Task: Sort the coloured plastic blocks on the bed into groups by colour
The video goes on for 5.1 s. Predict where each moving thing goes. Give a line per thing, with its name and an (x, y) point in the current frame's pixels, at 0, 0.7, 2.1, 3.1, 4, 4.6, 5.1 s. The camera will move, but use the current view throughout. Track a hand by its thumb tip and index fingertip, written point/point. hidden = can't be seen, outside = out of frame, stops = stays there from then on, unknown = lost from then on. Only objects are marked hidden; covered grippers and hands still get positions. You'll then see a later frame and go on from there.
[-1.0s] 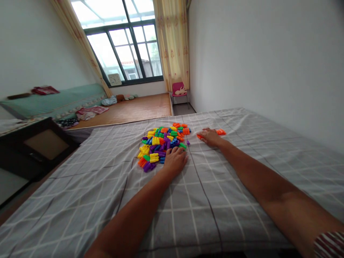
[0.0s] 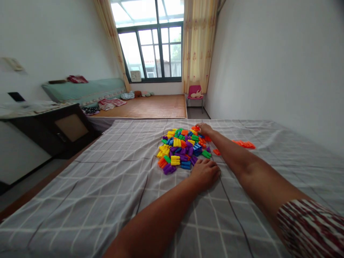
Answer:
orange plastic block: (196, 129) (262, 141) (253, 144) stops
orange plastic block: (206, 130) (206, 130) (206, 130) (206, 130) (202, 133) (214, 132) (256, 136)
left hand: (220, 174)/(219, 172) (219, 172)/(221, 170) (221, 175)/(224, 172) (227, 186)/(227, 173) (225, 184)/(227, 174) (223, 183)/(226, 174) (223, 182)/(226, 173)
right hand: (198, 132)/(196, 127) (260, 140)/(258, 140) (251, 142)/(248, 140) (254, 138)/(252, 133) (205, 132)/(202, 132) (214, 132)/(215, 130) (256, 136)/(260, 138)

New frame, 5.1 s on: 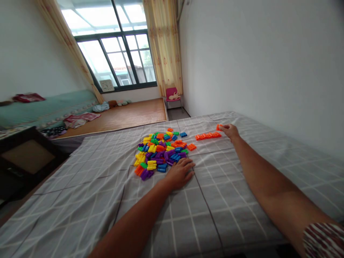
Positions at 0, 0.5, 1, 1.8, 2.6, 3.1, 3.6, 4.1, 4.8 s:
orange plastic block: hidden hidden hidden (163, 136) (187, 132) (214, 128) (212, 132) stops
right hand: (219, 128)/(222, 129) (216, 131)/(218, 132) (208, 127)/(208, 126) (163, 138)/(163, 137) (184, 132)/(191, 130) (210, 130)/(214, 127) (208, 134)/(211, 132) (185, 147)/(183, 144) (189, 141)/(187, 140)

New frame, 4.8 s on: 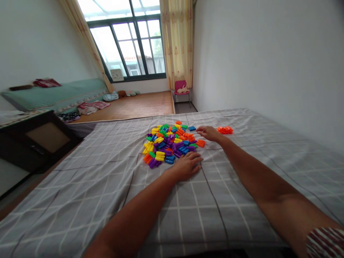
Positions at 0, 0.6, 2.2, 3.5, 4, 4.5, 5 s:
yellow plastic block: hidden hidden (159, 140) (213, 143) stops
left hand: (201, 168)/(204, 160) (201, 167)/(203, 160) (195, 165)/(199, 161) (201, 170)/(206, 168) (203, 171)/(207, 169) (200, 169)/(199, 168) (150, 145)/(148, 143)
right hand: (197, 134)/(195, 133) (181, 150)/(178, 149) (160, 144)/(157, 138) (215, 147)/(212, 141) (211, 140)/(211, 137) (176, 141)/(173, 140) (171, 140)/(169, 140)

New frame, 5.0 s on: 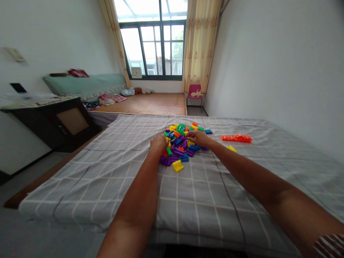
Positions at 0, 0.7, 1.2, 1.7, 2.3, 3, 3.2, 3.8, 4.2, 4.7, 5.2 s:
yellow plastic block: (168, 143) (191, 134) (243, 145) (241, 150) stops
yellow plastic block: hidden hidden hidden hidden hidden (173, 135) (193, 141) (244, 141) (249, 152) stops
left hand: (169, 140)/(166, 138) (191, 139)/(188, 133) (182, 135)/(183, 135) (180, 135)/(181, 134) (159, 135)/(161, 133) (172, 134)/(171, 130) (192, 139)/(191, 131) (184, 133)/(184, 129) (174, 131)/(173, 128) (169, 134)/(170, 132) (173, 143)/(173, 138)
right hand: (189, 139)/(186, 138) (191, 132)/(189, 129) (244, 143)/(243, 143) (241, 146)/(241, 147) (244, 143)/(242, 141) (237, 142)/(234, 140) (220, 141)/(217, 140) (244, 141)/(245, 139) (248, 148)/(252, 153) (249, 148)/(249, 148) (245, 145)/(243, 145)

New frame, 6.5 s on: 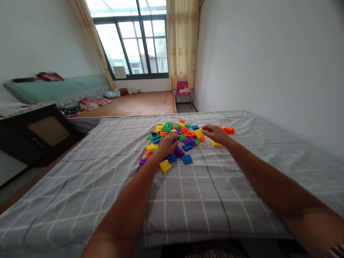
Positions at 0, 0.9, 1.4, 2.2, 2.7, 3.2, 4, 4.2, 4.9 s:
yellow plastic block: hidden (226, 142) (229, 143) (230, 147) (230, 147) (230, 147) (222, 148) (222, 151) (220, 151)
yellow plastic block: (232, 143) (232, 143) (232, 143) (232, 143) (231, 146) (231, 147) (234, 153) (234, 153) (233, 151)
right hand: (202, 133)/(201, 132) (223, 142)/(219, 137) (224, 148)/(217, 138) (226, 139)/(222, 132) (232, 152)/(226, 145) (235, 153)/(227, 145) (220, 155)/(223, 151) (224, 156)/(220, 150) (237, 155)/(227, 146)

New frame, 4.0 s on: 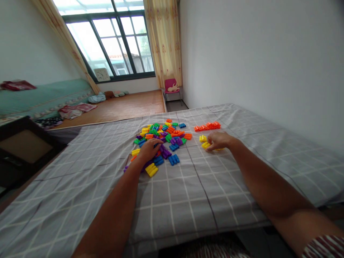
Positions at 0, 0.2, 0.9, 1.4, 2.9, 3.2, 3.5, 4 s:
yellow plastic block: (206, 145) (207, 148) (206, 147) (206, 147) (206, 150) (206, 153) stops
right hand: (206, 151)/(210, 147) (210, 152)/(207, 146) (221, 150)/(213, 142) (214, 144)/(219, 143) (208, 156)/(204, 149) (211, 151)/(204, 145) (207, 145)/(201, 139) (209, 143)/(203, 133)

